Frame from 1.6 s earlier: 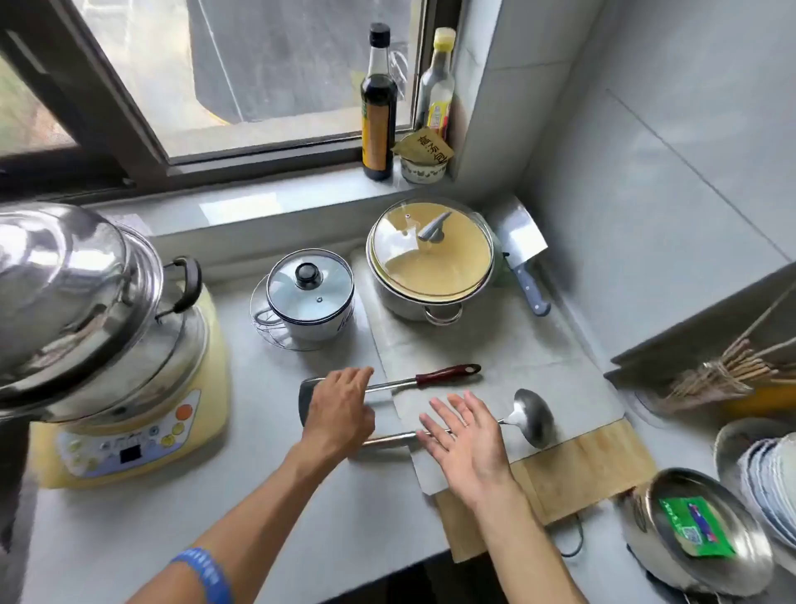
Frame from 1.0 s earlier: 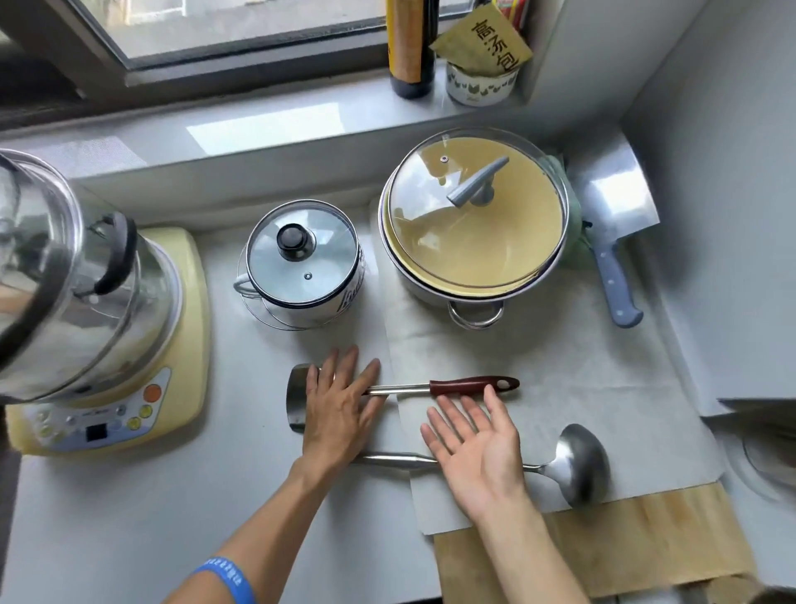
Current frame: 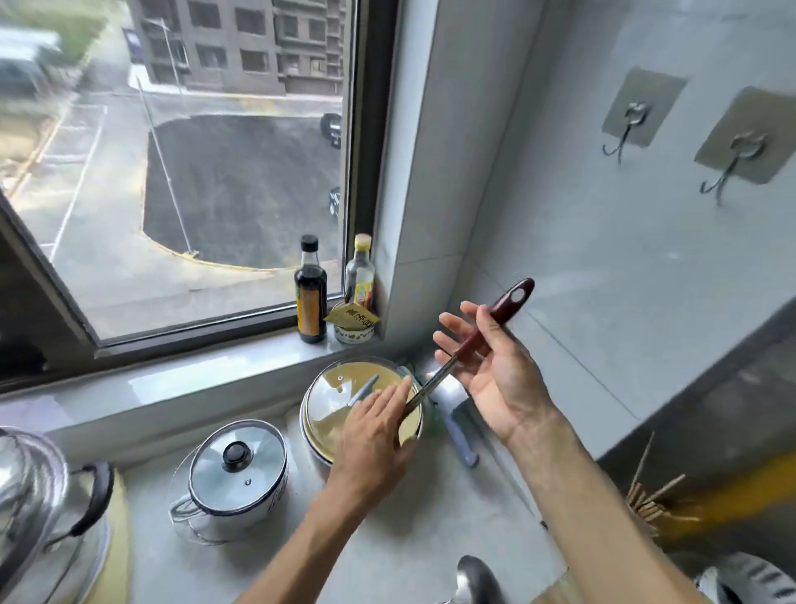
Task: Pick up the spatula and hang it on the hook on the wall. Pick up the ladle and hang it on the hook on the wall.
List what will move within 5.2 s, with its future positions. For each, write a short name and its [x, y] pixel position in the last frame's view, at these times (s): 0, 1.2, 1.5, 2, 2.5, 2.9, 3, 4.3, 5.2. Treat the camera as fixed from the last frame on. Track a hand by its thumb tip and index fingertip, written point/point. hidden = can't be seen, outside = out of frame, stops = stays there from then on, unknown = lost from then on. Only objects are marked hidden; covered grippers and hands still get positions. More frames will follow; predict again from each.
metal spatula with dark red handle: [445, 370] [532, 249] [536, 257] [539, 253] stops
stainless steel ladle: [473, 583] [473, 583] [473, 583] [473, 583] [473, 583] [473, 583] [473, 583] [502, 463] [604, 302]
left hand: [414, 436]/[409, 377] [535, 338]/[501, 259] [537, 341]/[505, 269] [549, 334]/[510, 274] [510, 404]/[470, 336] outside outside outside/[408, 498] [575, 424]/[519, 340]
right hand: [479, 312]/[461, 308] [560, 175]/[546, 179] [563, 190]/[545, 198] [589, 229]/[548, 241] [588, 295]/[546, 303] [483, 519]/[454, 521] [449, 581]/[433, 583] [502, 467]/[479, 424] [646, 251]/[607, 253]

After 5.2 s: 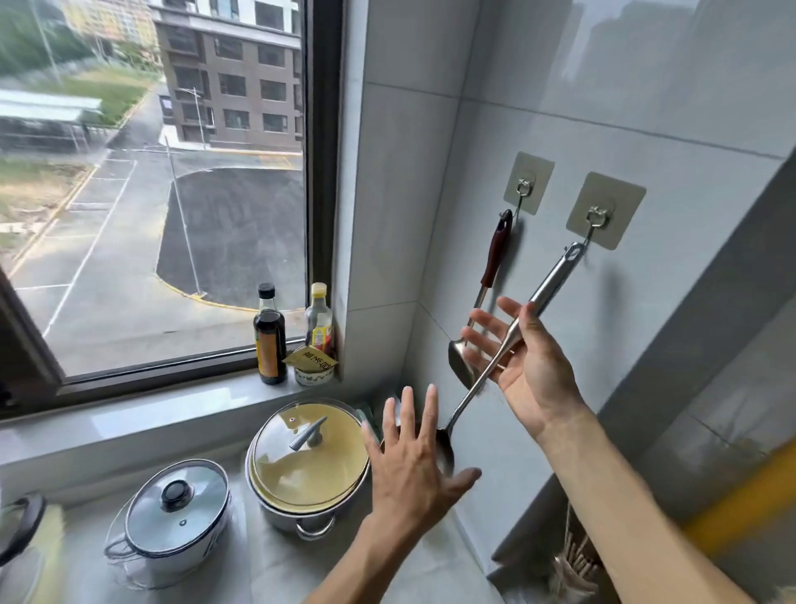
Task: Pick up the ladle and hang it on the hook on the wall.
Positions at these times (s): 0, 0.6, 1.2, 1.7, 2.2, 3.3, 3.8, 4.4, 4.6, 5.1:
stainless steel ladle: [504, 349] [511, 327] [508, 348] [502, 346] [513, 348] [534, 339] stops
left hand: [478, 466]/[428, 383] [493, 444]/[443, 363] [490, 470]/[448, 387] [491, 465]/[451, 388] [496, 466]/[460, 392] [532, 456]/[481, 388] [526, 464]/[486, 390] [480, 388]/[473, 333] [478, 395]/[474, 334] [469, 401]/[473, 334]
right hand: [522, 304]/[494, 304] [526, 280]/[497, 283] [517, 302]/[492, 308] [508, 300]/[484, 307] [520, 304]/[498, 312] [554, 370]/[527, 366] [484, 418]/[483, 376] [488, 433]/[485, 382] [489, 444]/[487, 391] [503, 444]/[495, 400]

